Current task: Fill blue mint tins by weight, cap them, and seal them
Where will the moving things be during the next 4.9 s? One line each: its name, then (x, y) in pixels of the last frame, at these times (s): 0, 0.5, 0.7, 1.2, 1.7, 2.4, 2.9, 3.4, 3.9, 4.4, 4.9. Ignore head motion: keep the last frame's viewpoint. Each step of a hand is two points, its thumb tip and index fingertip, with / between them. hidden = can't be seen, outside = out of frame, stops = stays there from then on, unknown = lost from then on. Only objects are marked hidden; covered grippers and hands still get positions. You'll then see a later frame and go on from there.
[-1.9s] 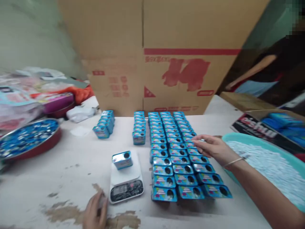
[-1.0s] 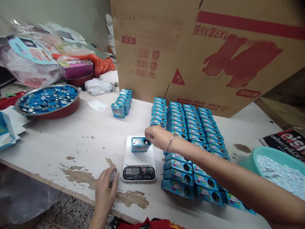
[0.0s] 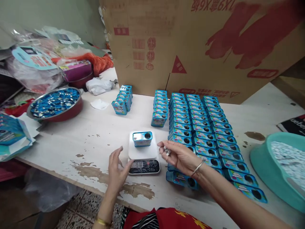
blue mint tin: (142, 139) (151, 138) (150, 139) (144, 136) (147, 152) stops
handful of white mints: (166, 151) (162, 150) (160, 149) (171, 152) (184, 159) (188, 170) (183, 182) (178, 181) hidden hidden hidden
left hand: (131, 158)/(123, 147) (142, 143)/(153, 137) (141, 143)/(150, 137) (147, 142)/(143, 135) (129, 121)/(140, 124) (127, 130)/(134, 130) (122, 152)/(125, 148) (140, 159)/(139, 145) (129, 158)/(129, 148) (124, 158)/(124, 151) (124, 158)/(124, 151)
right hand: (162, 142)/(160, 145) (162, 138)/(160, 141) (161, 140)/(158, 140) (169, 142)/(164, 144) (182, 148)/(175, 152) (185, 157)/(176, 159) (177, 168)/(170, 169) (171, 167)/(165, 167) (158, 149)/(157, 151) (160, 149)/(158, 152) (152, 150)/(149, 148)

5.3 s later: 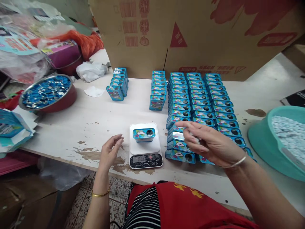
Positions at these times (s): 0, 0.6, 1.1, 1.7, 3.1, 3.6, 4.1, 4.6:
blue mint tin: (144, 135) (144, 135) (154, 104) (156, 106) stops
blue mint tin: (115, 93) (115, 93) (115, 93) (116, 95) (145, 134) stops
handful of white mints: hidden (226, 144) (236, 143) (222, 140) (188, 140) (155, 127) hidden hidden
left hand: (122, 141)/(122, 135) (140, 142)/(139, 124) (154, 107)/(156, 99) (118, 95)/(117, 96) (127, 140)/(128, 133) (140, 133)/(140, 134) (147, 132)/(147, 131) (123, 129)/(125, 125)
right hand: (186, 125)/(176, 125) (219, 129)/(207, 128) (232, 128)/(217, 127) (221, 127)/(209, 129) (176, 141)/(174, 140) (153, 129)/(149, 133) (151, 131)/(145, 128) (166, 125)/(164, 119)

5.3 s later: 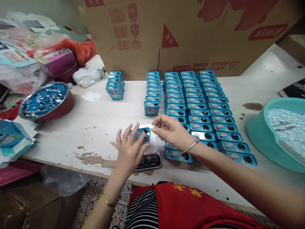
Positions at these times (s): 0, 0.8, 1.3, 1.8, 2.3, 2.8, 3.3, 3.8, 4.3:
handful of white mints: hidden hidden hidden (278, 114) (147, 127) (166, 130) (188, 134) (187, 177) hidden
left hand: (146, 144)/(147, 134) (131, 140)/(130, 131) (116, 146)/(116, 140) (119, 153)/(119, 149) (119, 155)/(120, 152) (119, 155)/(120, 152) (119, 155)/(120, 152) (126, 152)/(121, 142) (140, 143)/(136, 127)

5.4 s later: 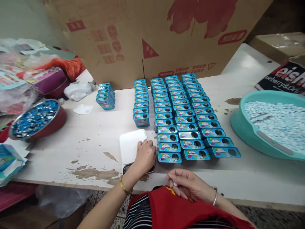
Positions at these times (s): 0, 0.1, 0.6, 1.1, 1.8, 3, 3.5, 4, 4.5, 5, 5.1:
blue mint tin: (105, 102) (105, 102) (105, 102) (102, 104) (134, 146) (118, 137) stops
handful of white mints: (175, 184) (175, 182) (175, 181) (173, 184) (174, 188) hidden hidden (124, 150) (129, 152) (133, 153) (134, 154)
left hand: (153, 152)/(154, 154) (153, 151)/(153, 153) (158, 156)/(159, 156) (106, 103)/(103, 99) (133, 144)/(132, 146) unknown
right hand: (170, 175)/(168, 180) (170, 173)/(167, 179) (172, 164)/(166, 177) (168, 172)/(164, 183) (165, 180)/(162, 175) (137, 164)/(138, 155) (138, 161)/(141, 152) (114, 151)/(120, 147) (116, 136)/(114, 134) (116, 136)/(118, 137) (127, 145)/(130, 144)

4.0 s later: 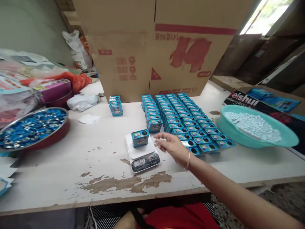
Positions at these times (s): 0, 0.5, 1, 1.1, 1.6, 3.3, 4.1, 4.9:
blue mint tin: (116, 109) (116, 109) (116, 109) (116, 109) (116, 109) (117, 108) (132, 137) (129, 136)
handful of white mints: (161, 140) (166, 140) (171, 140) (172, 140) hidden hidden hidden hidden
left hand: (148, 217)/(152, 218) (135, 218)/(139, 207) (117, 168)/(117, 168) (117, 167)/(116, 169) (117, 165)/(116, 168) (125, 106)/(122, 102) (135, 134)/(132, 135) (121, 129)/(116, 127)
right hand: (154, 140)/(154, 139) (143, 134)/(140, 133) (153, 129)/(152, 130) (165, 133)/(164, 135) (160, 132)/(162, 132) unknown

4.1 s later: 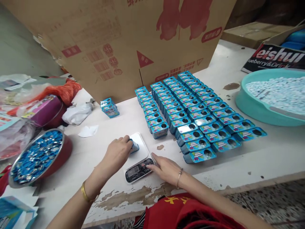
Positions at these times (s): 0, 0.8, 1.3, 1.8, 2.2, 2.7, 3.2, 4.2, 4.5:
blue mint tin: (133, 146) (128, 148) (128, 148) (128, 148) (128, 148) (128, 148) (128, 148) (165, 136) (162, 138)
handful of white mints: hidden hidden hidden hidden hidden hidden (163, 177) (179, 182) (177, 183)
left hand: (133, 148)/(130, 149) (112, 153)/(109, 148) (113, 154)/(112, 150) (111, 169)/(110, 165) (109, 180)/(110, 176) (114, 175)/(115, 171) (112, 172)/(112, 169) (164, 143)/(163, 134) (130, 115)/(125, 109)

